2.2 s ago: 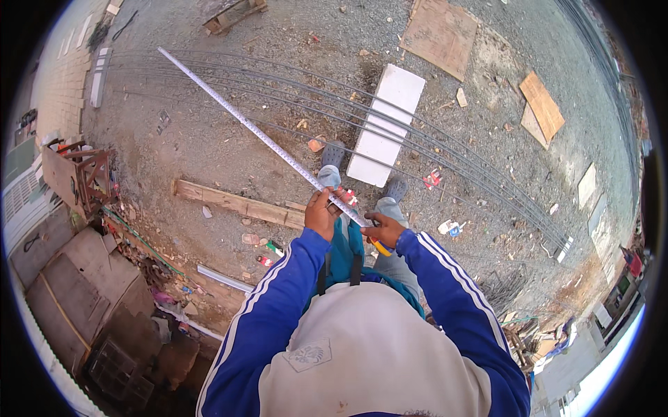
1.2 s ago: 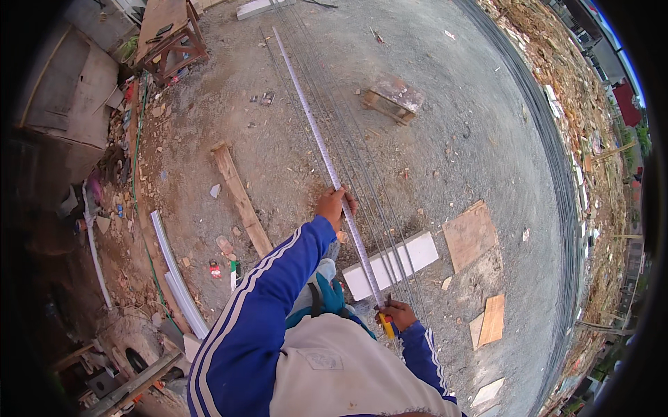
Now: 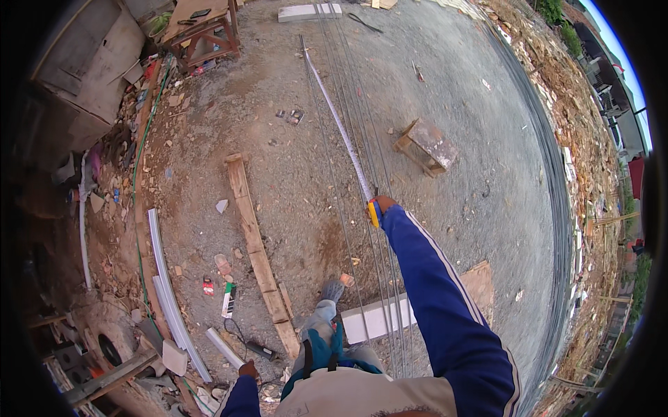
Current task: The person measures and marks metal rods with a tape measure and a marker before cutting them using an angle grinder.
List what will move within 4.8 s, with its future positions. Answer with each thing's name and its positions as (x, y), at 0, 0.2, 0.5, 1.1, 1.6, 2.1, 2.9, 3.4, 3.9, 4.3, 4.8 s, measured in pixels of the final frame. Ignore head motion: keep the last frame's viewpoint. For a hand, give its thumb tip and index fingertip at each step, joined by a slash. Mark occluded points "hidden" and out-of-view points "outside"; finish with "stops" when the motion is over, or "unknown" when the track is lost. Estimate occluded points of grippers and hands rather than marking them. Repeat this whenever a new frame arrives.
yellow and blue tape measure: (374, 214) (357, 212) (354, 218) (366, 221) (356, 218) (356, 220) (368, 225) (368, 267) (370, 344) (372, 355) (357, 346)
left hand: (250, 362)/(252, 365) (267, 344)/(271, 346) (280, 324)/(283, 325) (273, 328)/(277, 331) (274, 331)/(276, 334) (274, 334)/(277, 336) (285, 336)/(288, 339) (287, 360)/(291, 362) (277, 357)/(275, 358) (282, 284)/(276, 287) (316, 265)/(308, 264)
right hand: (363, 205)/(361, 208) (355, 206)/(356, 209) (347, 212)/(351, 208) (358, 214)/(358, 212) (353, 209)/(354, 209) (354, 210)/(356, 209) (364, 217)/(363, 216) (363, 257)/(362, 261) (370, 334)/(368, 331) (375, 340)/(373, 340) (360, 336)/(359, 336)

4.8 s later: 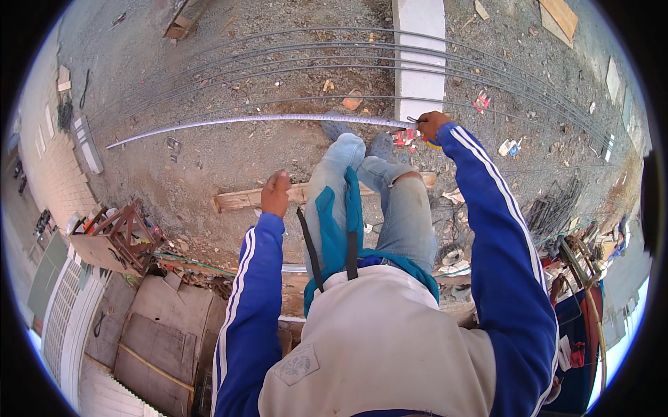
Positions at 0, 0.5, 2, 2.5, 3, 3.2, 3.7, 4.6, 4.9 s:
yellow and blue tape measure: (430, 138) (419, 123) (415, 105) (413, 110) (415, 110) (414, 108) (414, 115) (460, 121) (460, 130)
single steel rebar rod: (350, 97) (350, 97) (350, 97) (350, 97) (350, 97) (350, 97) (350, 97) (380, 99) (373, 99)
left hand: (284, 174)/(286, 175) (314, 98)/(309, 93) unknown
right hand: (418, 126)/(419, 125) (409, 113)/(410, 112) (406, 101)/(407, 98) (406, 103)/(406, 103) (407, 103)/(406, 102) (407, 101)/(406, 101) (408, 109)/(407, 108) (455, 113)/(456, 111) (454, 121)/(455, 119)

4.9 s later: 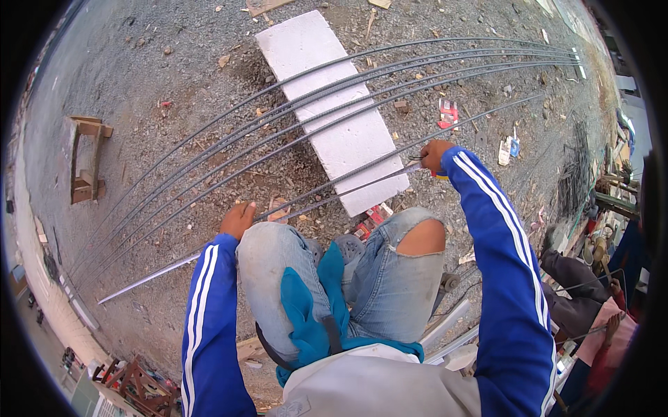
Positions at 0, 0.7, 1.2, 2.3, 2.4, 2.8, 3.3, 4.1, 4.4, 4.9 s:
yellow and blue tape measure: (438, 171) (470, 149) (461, 136) (466, 136) (465, 136) (467, 142) (466, 145) (405, 160) (409, 160) (404, 160)
single steel rebar rod: (292, 202) (335, 178) (338, 175) (406, 151) (404, 150) (399, 150) (396, 147) stops
left hand: (256, 205)/(253, 208) (308, 181)/(304, 197) (297, 195)/(289, 198) (387, 160)/(378, 154) (383, 158)/(376, 153) (381, 157)/(377, 154) (381, 156)/(378, 154) stops
right hand: (423, 163)/(424, 159) (462, 141)/(460, 139) (451, 129)/(450, 126) (457, 130)/(457, 127) (458, 129)/(457, 127) (457, 131)/(459, 127) (454, 136)/(455, 133) (444, 100)/(441, 93) (432, 94)/(430, 90) (443, 107)/(441, 106)

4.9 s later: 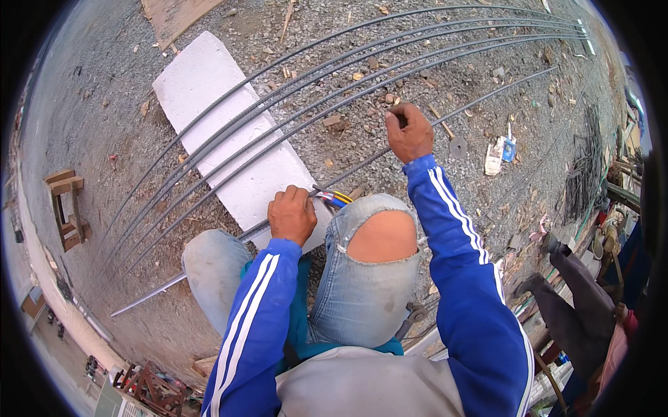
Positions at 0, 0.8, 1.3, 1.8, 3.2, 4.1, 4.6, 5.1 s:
left hand: (308, 202)/(306, 199) (307, 198)/(306, 197) (310, 197)/(307, 194) (308, 197)/(306, 194) (308, 196)/(305, 192) (312, 196)/(311, 184) (312, 197)/(316, 183) (311, 196)/(318, 181)
right hand: (392, 120)/(393, 119) (397, 179)/(402, 172) (397, 171)/(400, 169) (405, 182)/(408, 175) (359, 205)/(353, 198) (333, 186)/(332, 184) (327, 185)/(328, 188) (336, 191)/(351, 183)

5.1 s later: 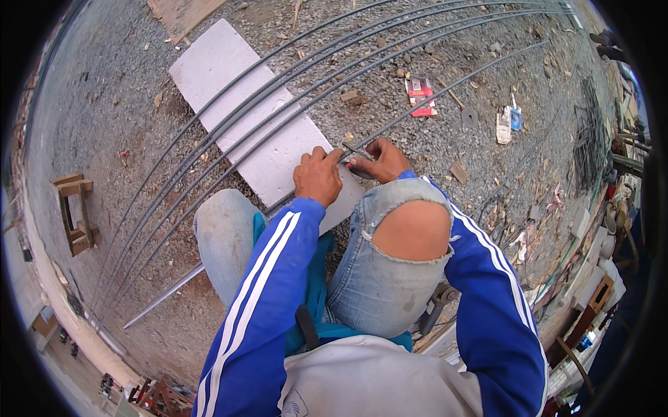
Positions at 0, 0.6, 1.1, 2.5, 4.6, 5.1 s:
yellow and blue tape measure: (361, 169) (366, 165) (365, 186) hidden hidden hidden
right hand: (359, 163)/(372, 156) (360, 177)/(359, 160) (361, 187)/(364, 181) (352, 159)/(348, 160) (350, 165)/(349, 164) (352, 165)/(351, 164)

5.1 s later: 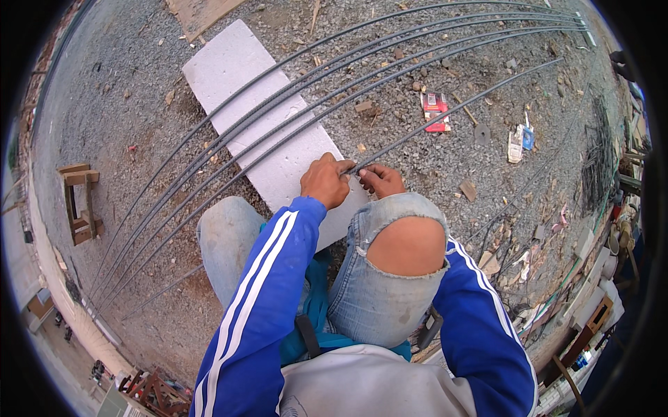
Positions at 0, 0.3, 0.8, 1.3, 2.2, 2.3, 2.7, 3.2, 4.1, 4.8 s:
right hand: (361, 177)/(360, 176) (361, 181)/(362, 175) (368, 171)/(369, 168) (362, 180)/(364, 176) (359, 177)/(362, 177) (360, 177)/(363, 176) (361, 182)/(363, 176) (361, 183)/(363, 173) (360, 180)/(361, 175) (418, 197)/(414, 193)

